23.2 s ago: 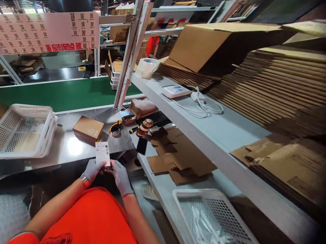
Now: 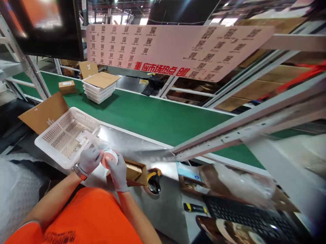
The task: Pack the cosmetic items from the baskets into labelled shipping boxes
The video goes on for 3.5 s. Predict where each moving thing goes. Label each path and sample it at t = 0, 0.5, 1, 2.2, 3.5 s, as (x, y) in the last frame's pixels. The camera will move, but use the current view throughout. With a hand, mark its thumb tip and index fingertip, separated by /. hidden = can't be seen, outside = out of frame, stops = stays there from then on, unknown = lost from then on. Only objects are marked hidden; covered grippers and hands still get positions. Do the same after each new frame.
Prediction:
round pink and white cosmetic jar: (109, 159) (114, 158) (110, 159) (119, 175) (118, 164)
clear plastic wrapper: (97, 142) (104, 146) (97, 151) (104, 159) hidden
left hand: (101, 152)/(100, 155) (105, 157)/(105, 158) (106, 160)/(106, 162) (102, 154)/(101, 160) (113, 154)/(109, 160)

